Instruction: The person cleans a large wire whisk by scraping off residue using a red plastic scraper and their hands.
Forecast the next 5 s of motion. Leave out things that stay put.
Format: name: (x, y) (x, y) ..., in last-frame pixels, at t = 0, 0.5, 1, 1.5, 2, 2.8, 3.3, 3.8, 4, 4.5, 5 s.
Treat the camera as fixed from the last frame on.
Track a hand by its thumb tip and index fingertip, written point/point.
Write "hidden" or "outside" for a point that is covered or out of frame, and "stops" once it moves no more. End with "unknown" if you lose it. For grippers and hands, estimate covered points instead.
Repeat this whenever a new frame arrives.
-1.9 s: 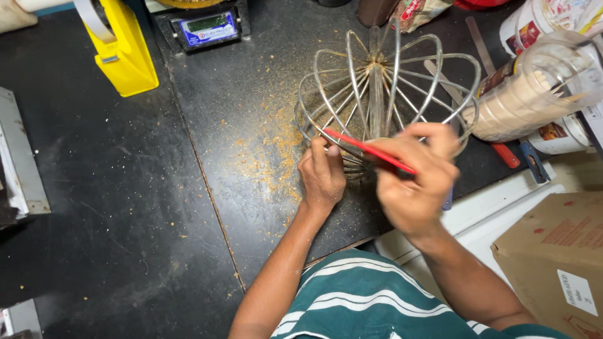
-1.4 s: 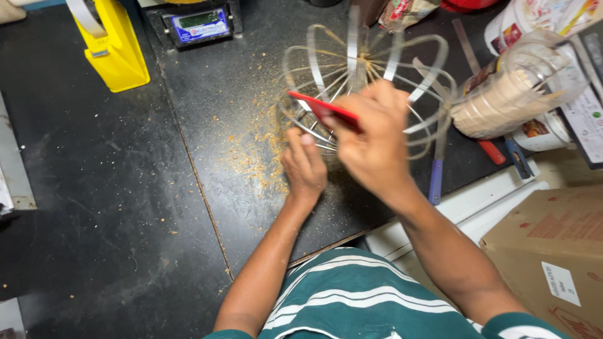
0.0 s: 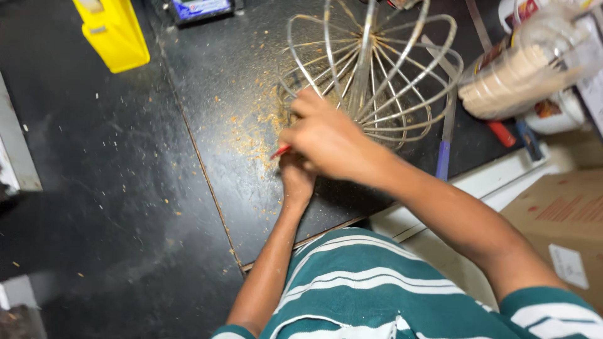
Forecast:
large metal wire whisk: (366, 75) (433, 76) (400, 68) (412, 65) (415, 60) (403, 59) (394, 60) (387, 56) (388, 58) (397, 60) (394, 61)
red plastic scraper: (282, 152) (355, 175) (463, 175) (468, 167) (479, 167) (524, 106) (526, 44) (435, 34) (423, 28) (440, 33) (440, 37)
left hand: (314, 151)/(301, 136) (340, 150)/(326, 136) (309, 127)/(308, 132) (307, 124)/(306, 123) (430, 122)/(400, 86) (430, 128)/(394, 98) (431, 126)/(394, 92) (430, 126)/(394, 92) (433, 126)/(395, 92) (423, 137)/(391, 92) (424, 134)/(391, 91)
right hand: (306, 160)/(297, 144) (384, 185)/(363, 162) (459, 176)/(462, 172) (466, 166)/(469, 162) (479, 166)/(480, 163) (546, 122)/(537, 99) (567, 45)/(536, 25) (456, 36)/(440, 17) (446, 32)/(431, 17) (457, 34)/(444, 23) (463, 31)/(453, 27)

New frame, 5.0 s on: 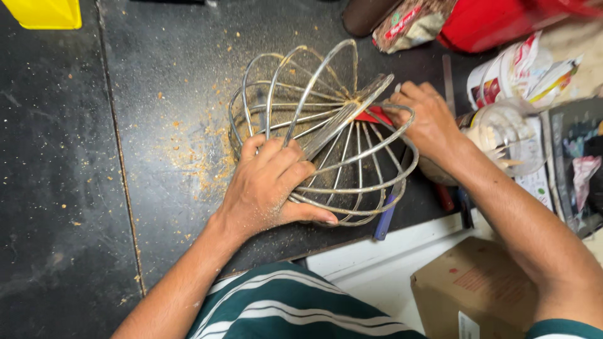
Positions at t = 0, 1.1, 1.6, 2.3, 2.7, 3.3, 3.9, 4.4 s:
large metal wire whisk: (323, 135) (322, 143) (303, 129) (299, 124) (304, 137) (306, 149) (299, 149) (304, 154)
red plastic scraper: (374, 115) (467, 150) (362, 164) (356, 127) (356, 165) (398, 216) (361, 145) (362, 147)
left hand: (333, 225)/(311, 171) (369, 163)/(334, 110) (333, 189)/(328, 160) (315, 161)/(311, 138) (315, 165)/(312, 129) (328, 250)/(322, 143) (337, 264)/(325, 184) (336, 266)/(326, 189)
right hand: (395, 118)/(387, 110) (478, 176)/(465, 144) (374, 185)/(372, 161) (377, 147)/(375, 133) (382, 180)/(381, 170) (427, 234)/(405, 204) (371, 158)/(372, 140) (384, 157)/(378, 149)

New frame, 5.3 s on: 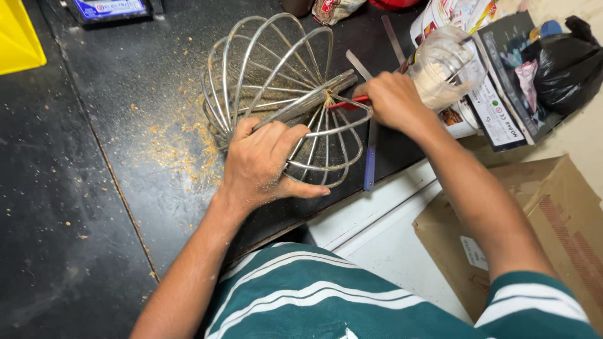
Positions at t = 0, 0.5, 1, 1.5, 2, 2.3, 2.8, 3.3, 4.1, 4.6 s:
large metal wire whisk: (281, 106) (287, 108) (305, 121) (299, 130) (297, 124) (298, 129) (301, 126) (303, 125) (297, 114) (310, 121)
red plastic scraper: (351, 102) (353, 107) (347, 137) (396, 140) (359, 125) (354, 126) (351, 116) (352, 112) (403, 128) (356, 125)
left hand: (328, 193)/(301, 130) (328, 197)/(301, 133) (305, 174)/(290, 126) (319, 115)/(284, 117) (323, 114)/(277, 125) (308, 111)/(280, 115) (298, 107)/(264, 126) (300, 105)/(265, 126) (290, 120)/(257, 116) (369, 101)/(339, 93)
right hand: (375, 105)/(358, 94) (380, 112)/(362, 101) (373, 155)/(364, 139) (422, 159)/(396, 131) (377, 132)/(368, 119) (371, 122)/(366, 114) (366, 116)/(362, 109) (363, 108)/(357, 105) (407, 139)/(412, 127) (381, 133)/(378, 124)

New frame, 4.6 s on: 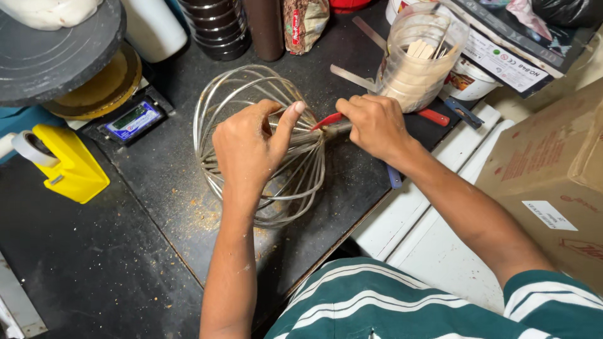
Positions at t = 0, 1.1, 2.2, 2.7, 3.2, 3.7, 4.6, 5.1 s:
large metal wire whisk: (261, 145) (257, 129) (252, 118) (262, 126) (263, 125) (256, 130) (263, 132) (281, 150)
red plastic scraper: (328, 121) (333, 130) (330, 124) (354, 113) (364, 108) (336, 108) (339, 115) (346, 133)
left hand: (302, 106)/(278, 110) (308, 119)/(286, 130) (312, 157)/(283, 171) (326, 176)/(296, 195) (328, 174)/(299, 195) (330, 175)/(298, 195) (337, 177)/(306, 196) (351, 208)/(325, 228)
right hand: (356, 117)/(347, 111) (349, 137)/(345, 128) (348, 128)/(334, 113) (371, 121)/(356, 108) (376, 113)/(366, 107) (348, 111)/(335, 103) (345, 119)/(343, 115) (360, 133)/(359, 129)

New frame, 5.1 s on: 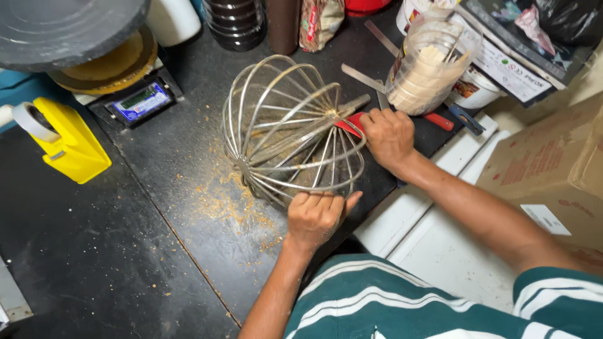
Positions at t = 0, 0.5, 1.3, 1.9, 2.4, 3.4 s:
large metal wire whisk: (292, 135) (298, 132) (266, 114) (253, 114) (250, 104) (258, 108)
red plastic scraper: (351, 124) (345, 126) (381, 147) (352, 156) (344, 154) (422, 162)
left hand: (357, 193)/(332, 211) (355, 194)/(330, 211) (296, 152)/(266, 162) (281, 133)/(252, 154) (277, 126)/(252, 148) (346, 129)/(345, 118)
right hand: (365, 126)/(364, 121) (363, 127)/(367, 127) (377, 156)/(376, 158) (349, 156)/(344, 163) (338, 156)/(334, 153) (417, 160)/(418, 153)

